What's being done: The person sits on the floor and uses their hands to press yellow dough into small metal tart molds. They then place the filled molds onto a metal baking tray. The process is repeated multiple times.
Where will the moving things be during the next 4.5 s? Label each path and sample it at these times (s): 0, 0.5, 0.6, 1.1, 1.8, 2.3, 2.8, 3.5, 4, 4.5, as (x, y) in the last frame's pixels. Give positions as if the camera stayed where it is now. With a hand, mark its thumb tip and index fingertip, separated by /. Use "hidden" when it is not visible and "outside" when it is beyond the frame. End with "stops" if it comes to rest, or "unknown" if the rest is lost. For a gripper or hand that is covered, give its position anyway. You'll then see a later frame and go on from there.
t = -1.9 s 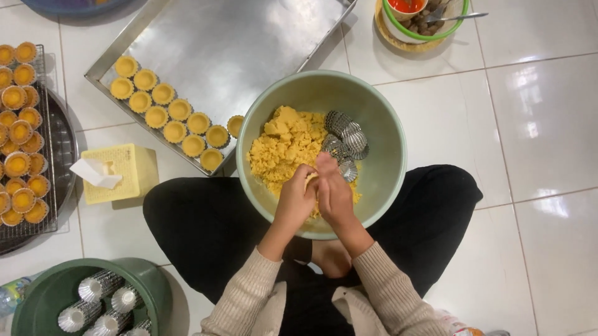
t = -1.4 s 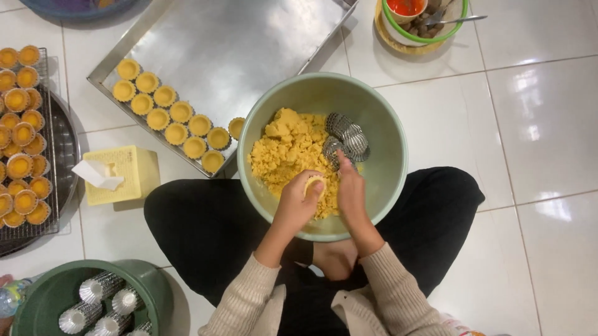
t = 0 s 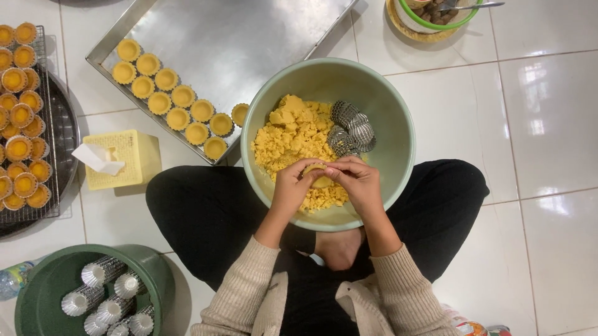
left hand: (322, 169)/(325, 160) (329, 173)/(330, 163) (324, 169)/(324, 154) (325, 171)/(324, 159) (323, 174)/(327, 164) (325, 172)/(324, 163) (324, 171)/(322, 161) (329, 171)/(327, 162) (331, 172)/(327, 161) (334, 175)/(334, 164)
right hand: (326, 167)/(327, 163) (333, 156)/(333, 152) (333, 161)/(335, 153) (329, 161)/(331, 163) (324, 168)/(326, 168) (323, 174)/(328, 165) (327, 173)/(331, 165) (340, 162)/(338, 163) (335, 162)/(334, 163) (335, 165)/(336, 165)

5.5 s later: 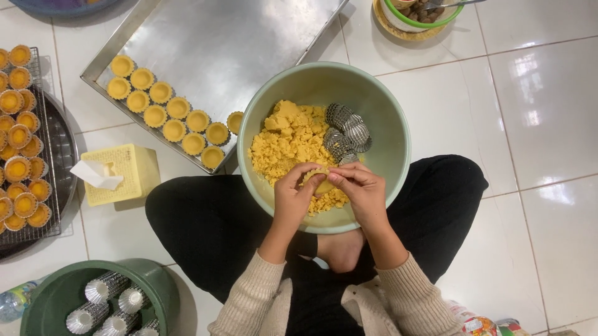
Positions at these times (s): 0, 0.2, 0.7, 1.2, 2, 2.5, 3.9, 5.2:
fluted metal tart mold lined with dough: (317, 179) (322, 178) (316, 186) (325, 192) (217, 107) stops
fluted metal tart mold: hidden hidden hidden hidden hidden hidden (337, 147) (290, 172)
left hand: (321, 171)/(319, 163) (325, 174)/(320, 162) (278, 174)/(320, 173) (291, 172)/(335, 181) (213, 102)/(225, 101) (291, 93)/(298, 89) (331, 148)/(336, 138) (283, 165)/(281, 166)
right hand: (328, 173)/(330, 167) (340, 161)/(335, 160) (323, 175)/(326, 166) (359, 147)/(331, 139) (311, 211)/(318, 186) (325, 218)/(331, 219) (324, 217)/(338, 226) (327, 217)/(343, 227)

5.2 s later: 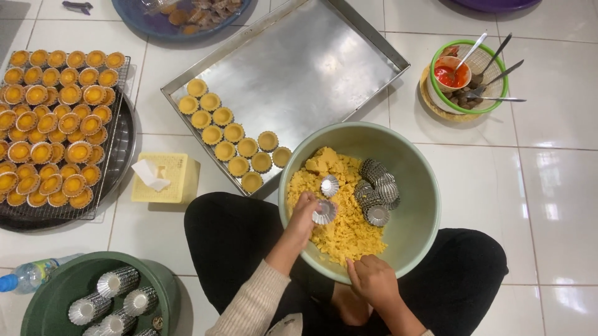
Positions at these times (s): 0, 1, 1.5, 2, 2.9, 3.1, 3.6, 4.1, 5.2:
fluted metal tart mold: (323, 212) (335, 240) (351, 226) (353, 220) (357, 227) (358, 225) (362, 229) stops
left hand: (318, 204)/(316, 204) (332, 221)/(332, 225) (343, 198)/(363, 225) (344, 197)/(347, 204) (364, 227)/(361, 218) (361, 222)/(359, 222) (365, 225)/(356, 230) (364, 225)/(354, 218) (358, 230)/(356, 223)
right hand: (347, 263)/(361, 277) (380, 231)/(370, 259) (360, 220)/(353, 205) (351, 222)/(356, 216) (362, 231)/(363, 224) (359, 231)/(359, 224) (361, 230)/(362, 223) (364, 227)/(364, 225) (359, 230)/(360, 226)

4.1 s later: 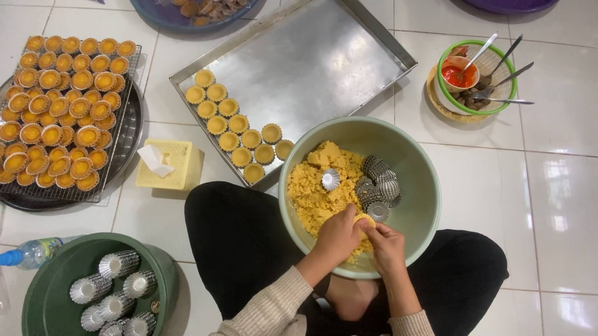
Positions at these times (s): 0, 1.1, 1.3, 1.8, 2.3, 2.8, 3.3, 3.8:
left hand: (363, 219)/(354, 213) (357, 224)/(356, 217) (357, 218)/(351, 219) (361, 216)/(351, 219) (362, 219)/(349, 218) (365, 224)/(350, 223) stops
right hand: (365, 223)/(365, 221) (359, 225)/(360, 221) (356, 225)/(357, 221) (356, 225)/(360, 219) (357, 222)/(358, 220) (356, 222)/(357, 220) (356, 225)/(358, 221) (353, 229)/(378, 206)

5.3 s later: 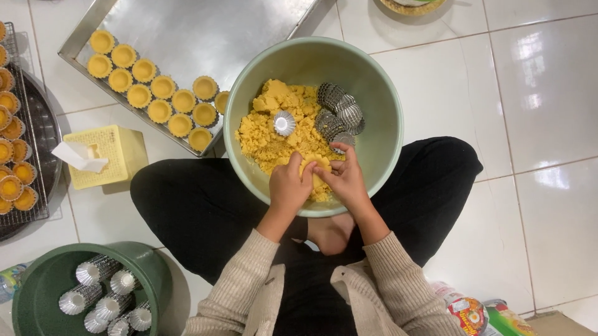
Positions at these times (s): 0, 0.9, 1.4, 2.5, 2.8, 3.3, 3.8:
fluted metal tart mold: (315, 166) (286, 169) (278, 169) (284, 173) (291, 163) (286, 164) (279, 171)
left hand: (315, 164)/(302, 168) (293, 167)/(291, 167) (290, 162)/(288, 156) (297, 164)/(297, 156) (300, 160)/(300, 153) (286, 156)/(286, 152) (289, 155)/(293, 156)
right hand: (316, 171)/(331, 146) (295, 173)/(290, 148) (280, 192)/(271, 161) (283, 193)/(265, 167) (307, 152)/(306, 126) (297, 176)/(292, 136) (279, 191)/(263, 164)

